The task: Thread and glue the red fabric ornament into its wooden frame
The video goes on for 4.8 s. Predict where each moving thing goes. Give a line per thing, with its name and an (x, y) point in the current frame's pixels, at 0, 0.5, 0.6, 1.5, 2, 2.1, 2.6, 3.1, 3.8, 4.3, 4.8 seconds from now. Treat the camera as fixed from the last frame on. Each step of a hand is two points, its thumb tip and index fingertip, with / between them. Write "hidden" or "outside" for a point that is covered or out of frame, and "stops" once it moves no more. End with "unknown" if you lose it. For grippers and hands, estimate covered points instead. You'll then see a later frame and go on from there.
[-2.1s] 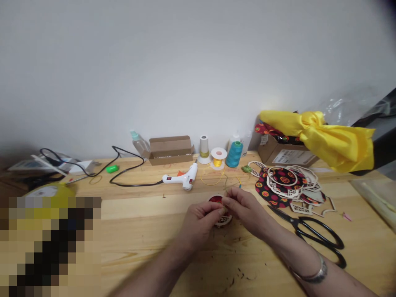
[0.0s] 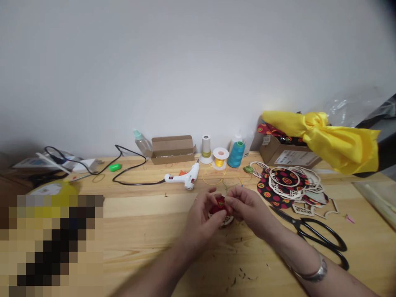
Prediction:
thin yellow cord: (225, 200) (223, 202) (223, 202) (221, 200) (214, 200) (214, 198) (224, 203) (225, 200) (223, 202) (228, 198) (223, 200)
left hand: (227, 211)/(223, 208) (226, 207)/(229, 208) (227, 207)/(229, 211) (221, 199)/(222, 204) (215, 196)/(216, 202) (216, 197)/(216, 199) (228, 209)/(231, 213) (227, 205)/(231, 208) (227, 205)/(227, 210) (225, 210)/(227, 211) (223, 206)/(220, 197)
right hand: (224, 198)/(230, 205) (222, 203)/(227, 208) (223, 203)/(227, 207) (225, 201)/(225, 211) (220, 227)/(218, 230) (219, 228)/(216, 225) (222, 200)/(227, 204) (226, 197)/(232, 203) (224, 202)/(227, 207) (230, 193)/(232, 200) (223, 200)/(230, 207)

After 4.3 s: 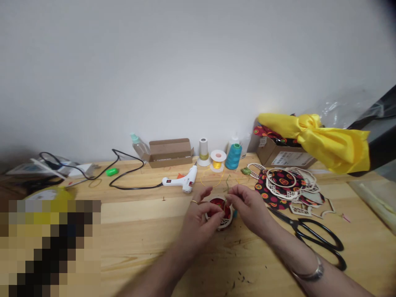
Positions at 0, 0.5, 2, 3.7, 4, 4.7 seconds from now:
thin yellow cord: (226, 200) (220, 203) (216, 202) (211, 200) (213, 200) (218, 201)
left hand: (223, 213)/(225, 213) (220, 208)/(218, 199) (217, 201)/(217, 203) (212, 200)/(210, 204) (213, 201)/(214, 206) (222, 204)/(223, 212)
right hand: (227, 196)/(230, 203) (221, 203)/(228, 209) (226, 203)/(229, 214) unknown

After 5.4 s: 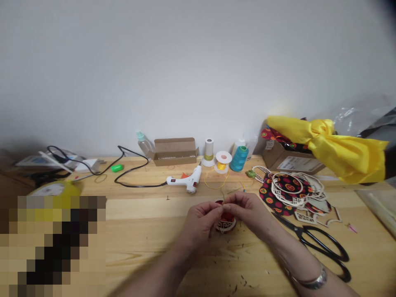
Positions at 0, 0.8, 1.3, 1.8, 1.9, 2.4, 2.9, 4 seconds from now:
right hand: (223, 206)/(224, 208) (231, 198)/(230, 204) (227, 199)/(232, 207) (224, 204)/(226, 211) (223, 204)/(226, 210) (224, 204)/(226, 209) (225, 203)/(222, 207) (223, 205)/(221, 206)

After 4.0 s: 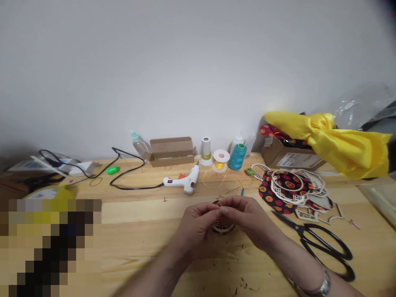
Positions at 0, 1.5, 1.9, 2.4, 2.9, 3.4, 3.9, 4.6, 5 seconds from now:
left hand: (225, 210)/(227, 215) (226, 208)/(225, 215) (224, 209)/(227, 212) (226, 216)/(227, 219) (228, 215)/(225, 214) (227, 213)/(230, 211) (225, 212)/(227, 215) (217, 204)/(218, 208) (214, 202)/(216, 207)
right hand: (220, 206)/(218, 207) (221, 209)/(222, 210) (223, 205)/(226, 209) (226, 200)/(227, 206) (224, 202)/(229, 209) (221, 205)/(224, 209) (220, 205)/(224, 209) (224, 210)/(224, 219) (219, 227)/(217, 233)

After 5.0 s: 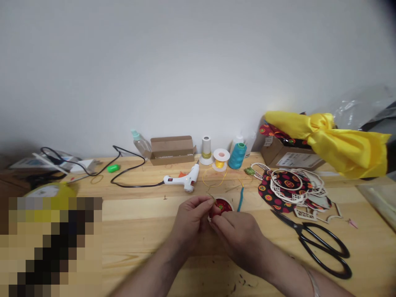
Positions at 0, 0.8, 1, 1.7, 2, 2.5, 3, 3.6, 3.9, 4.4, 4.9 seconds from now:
thin yellow cord: (214, 202) (222, 204) (223, 203) (219, 203) (221, 203) (224, 203) (220, 204) (220, 204) (220, 205) (216, 202) (214, 203)
left hand: (214, 200)/(215, 205) (225, 211)/(230, 217) (226, 210)/(229, 213) (222, 206)/(223, 210) (221, 207)/(223, 208) (224, 214)/(225, 217) (225, 212)/(223, 200) (224, 208)/(226, 212) (224, 208)/(226, 214) (216, 201)/(216, 204) (215, 199)/(214, 201)
right hand: (218, 225)/(216, 231) (221, 203)/(224, 206) (221, 202)/(226, 206) (220, 206)/(220, 207) (223, 202)/(223, 205) (225, 199)/(226, 202) (221, 204)/(225, 208) (220, 204)/(221, 206) (219, 205)/(220, 206) (223, 211)/(222, 217) (219, 230)/(216, 234)

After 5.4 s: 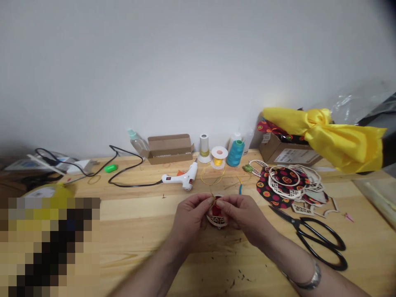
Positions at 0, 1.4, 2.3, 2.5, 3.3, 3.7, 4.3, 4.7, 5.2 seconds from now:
thin yellow cord: (214, 198) (223, 202) (220, 203) (220, 202) (223, 205) (220, 200) (219, 203) stops
left hand: (215, 198)/(214, 199) (225, 208)/(228, 209) (223, 205)/(224, 213) (222, 204)/(223, 210) (227, 215)/(228, 220) (210, 204)/(209, 203) (221, 208)/(224, 204) (223, 207)/(225, 207) (222, 207)/(223, 210)
right hand: (216, 201)/(216, 211) (222, 199)/(227, 203) (221, 203)/(224, 207) (223, 199)/(225, 204) (223, 197)/(229, 201) (221, 198)/(228, 203) (222, 202)/(223, 207) (220, 204)/(224, 206) (218, 206)/(223, 207)

